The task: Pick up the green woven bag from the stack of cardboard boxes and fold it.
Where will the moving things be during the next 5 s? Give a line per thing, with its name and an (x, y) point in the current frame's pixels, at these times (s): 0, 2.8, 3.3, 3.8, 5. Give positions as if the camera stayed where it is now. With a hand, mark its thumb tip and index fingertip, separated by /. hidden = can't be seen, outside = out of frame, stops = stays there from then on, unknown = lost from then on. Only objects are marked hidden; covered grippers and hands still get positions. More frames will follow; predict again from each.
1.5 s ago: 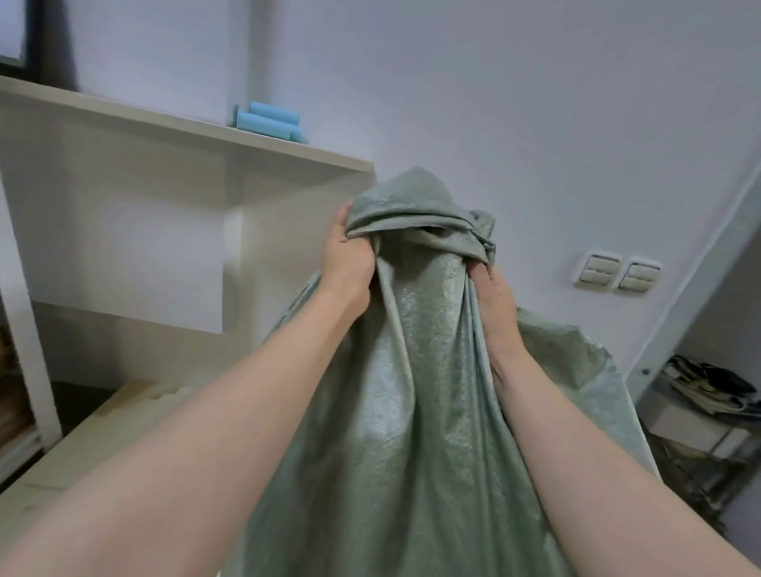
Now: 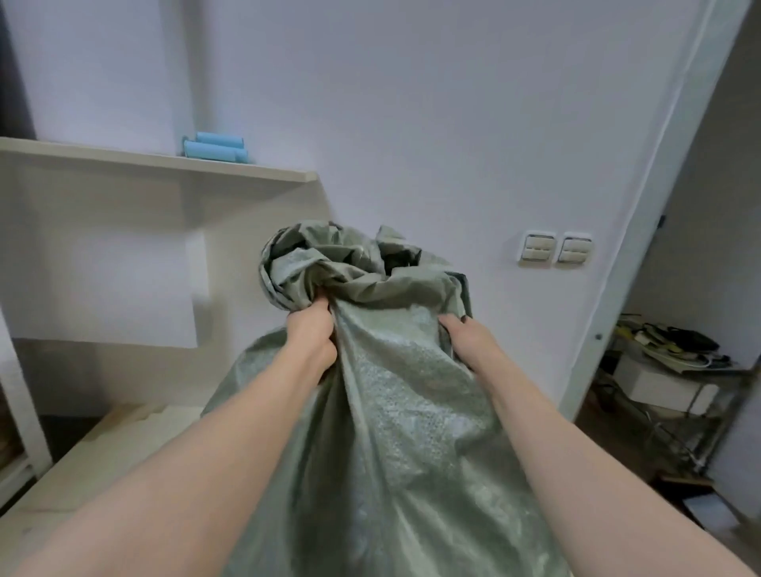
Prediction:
green woven bag: (386, 404) hidden (394, 390) (374, 414) (380, 357)

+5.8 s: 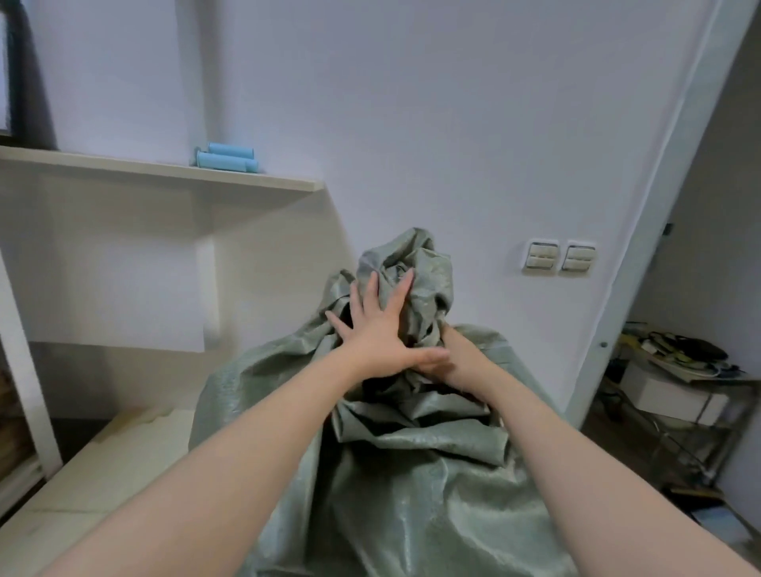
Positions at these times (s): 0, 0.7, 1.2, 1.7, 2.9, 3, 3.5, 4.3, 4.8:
green woven bag: (392, 422) (412, 467) (413, 430) (375, 422) (381, 401) (394, 400) (398, 420) (400, 423) (387, 423)
left hand: (448, 352)/(411, 270) (452, 429)/(394, 342) (406, 292)/(410, 266) (374, 347)/(391, 319) (356, 274)/(361, 262) (369, 271)/(376, 265) (383, 344)/(337, 313) (388, 329)/(373, 313) (364, 325)/(366, 333)
right hand: (407, 361)/(417, 320) (490, 404)/(492, 425) (497, 323)/(488, 325) (494, 298)/(512, 293) (440, 315)/(444, 311) (448, 312)/(451, 307) (440, 347)/(475, 333) (488, 340)/(487, 335) (465, 359)/(467, 376)

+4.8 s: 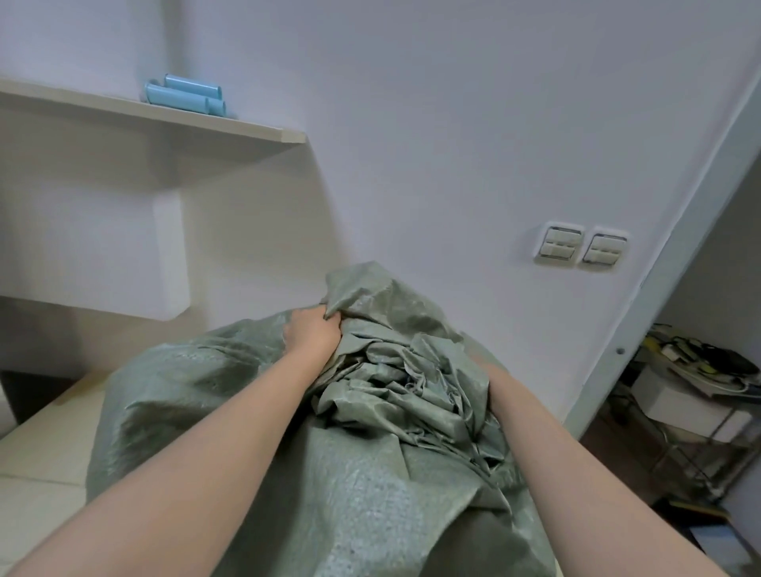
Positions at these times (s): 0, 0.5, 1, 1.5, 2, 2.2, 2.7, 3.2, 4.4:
green woven bag: (345, 428) (363, 396) (350, 406) (331, 450) (331, 485) (322, 478) (339, 447) (354, 424) (406, 379)
left hand: (332, 310)/(334, 319) (379, 210)/(379, 192) (379, 251)/(362, 244) (389, 403)/(371, 296) (400, 392)/(366, 294) (322, 367)/(236, 290) (242, 293)/(259, 300) (348, 355)/(309, 316) (438, 363)/(349, 230)
right hand: (448, 362)/(448, 382) (478, 292)/(473, 270) (475, 314)/(465, 299) (436, 335)/(462, 339) (408, 416)/(448, 369) (432, 410)/(454, 386) (465, 353)/(473, 343) (475, 352)/(481, 340) (543, 275)/(532, 272)

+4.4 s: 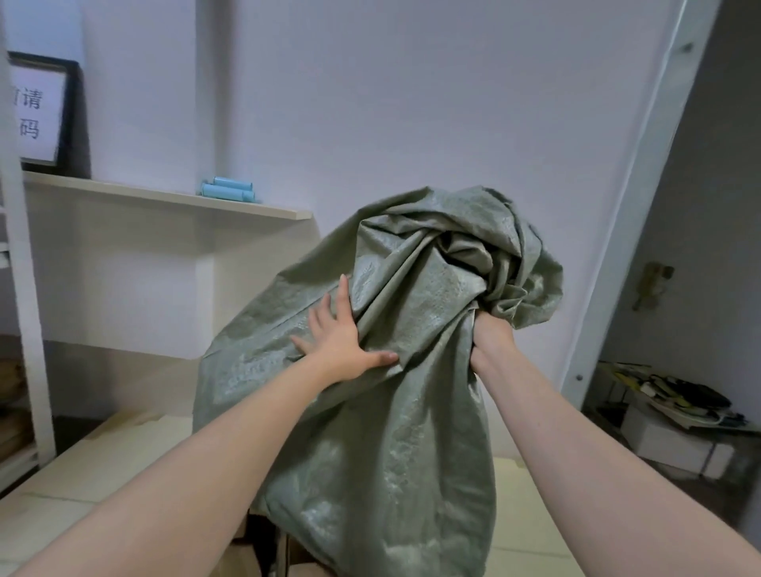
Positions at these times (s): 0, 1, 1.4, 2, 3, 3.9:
green woven bag: (380, 369) (369, 409) (367, 425) (325, 404) (239, 324) (256, 323)
left hand: (399, 354)/(342, 273) (377, 329)/(281, 262) (312, 359)/(286, 340) (269, 290)/(272, 280) (271, 312)/(274, 326) (260, 257)/(277, 248)
right hand: (465, 299)/(460, 298) (387, 314)/(413, 288) (390, 337)/(403, 311) (290, 384)/(323, 366) (219, 281)/(245, 250) (288, 389)/(346, 334)

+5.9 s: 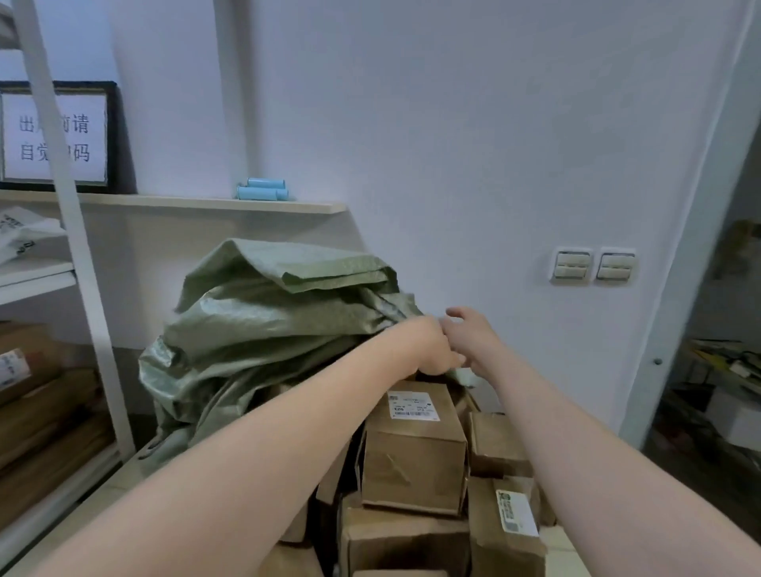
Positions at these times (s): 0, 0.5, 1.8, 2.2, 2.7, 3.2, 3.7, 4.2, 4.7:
green woven bag: (279, 333) (299, 369) (290, 353) (285, 359) (291, 356) (289, 339) (285, 303) (314, 300) (372, 344)
left hand: (456, 344)/(430, 344) (437, 391)/(430, 306) (327, 303)/(334, 296) (328, 315)/(334, 307) (336, 319)/(337, 308) (313, 298)/(312, 272) (330, 243)/(329, 209) (394, 222)/(366, 173) (518, 282)/(464, 242)
right hand: (443, 320)/(445, 309) (473, 354)/(489, 365) (464, 296)/(452, 292) (433, 301)/(449, 310) (467, 303)/(458, 294) (457, 260)/(442, 257) (485, 229)/(470, 233) (476, 285)/(521, 277) (523, 306)/(518, 283)

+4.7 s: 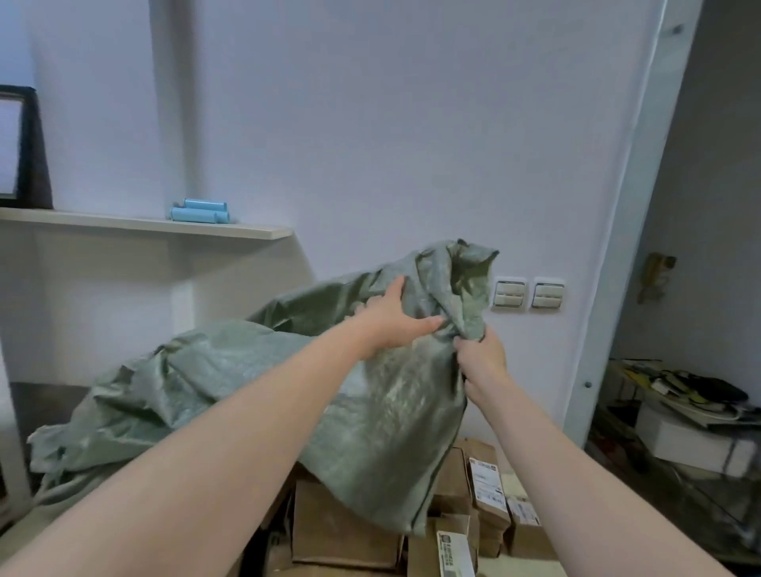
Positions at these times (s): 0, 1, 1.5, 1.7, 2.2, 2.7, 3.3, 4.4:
green woven bag: (303, 381) (325, 408) (269, 405) (287, 412) (238, 405) (207, 392) (208, 489) (217, 420)
left hand: (447, 317)/(400, 275) (415, 345)/(402, 338) (262, 374)/(263, 347) (153, 398)/(154, 369) (113, 417)/(130, 408) (36, 371)/(38, 357) outside (147, 341)/(70, 333)
right hand: (456, 339)/(452, 316) (517, 397)/(504, 388) (263, 428)/(277, 342) (216, 449)/(235, 377) (324, 352)/(332, 352) (383, 345)/(396, 337) (303, 490)/(281, 464) (233, 358)/(234, 355)

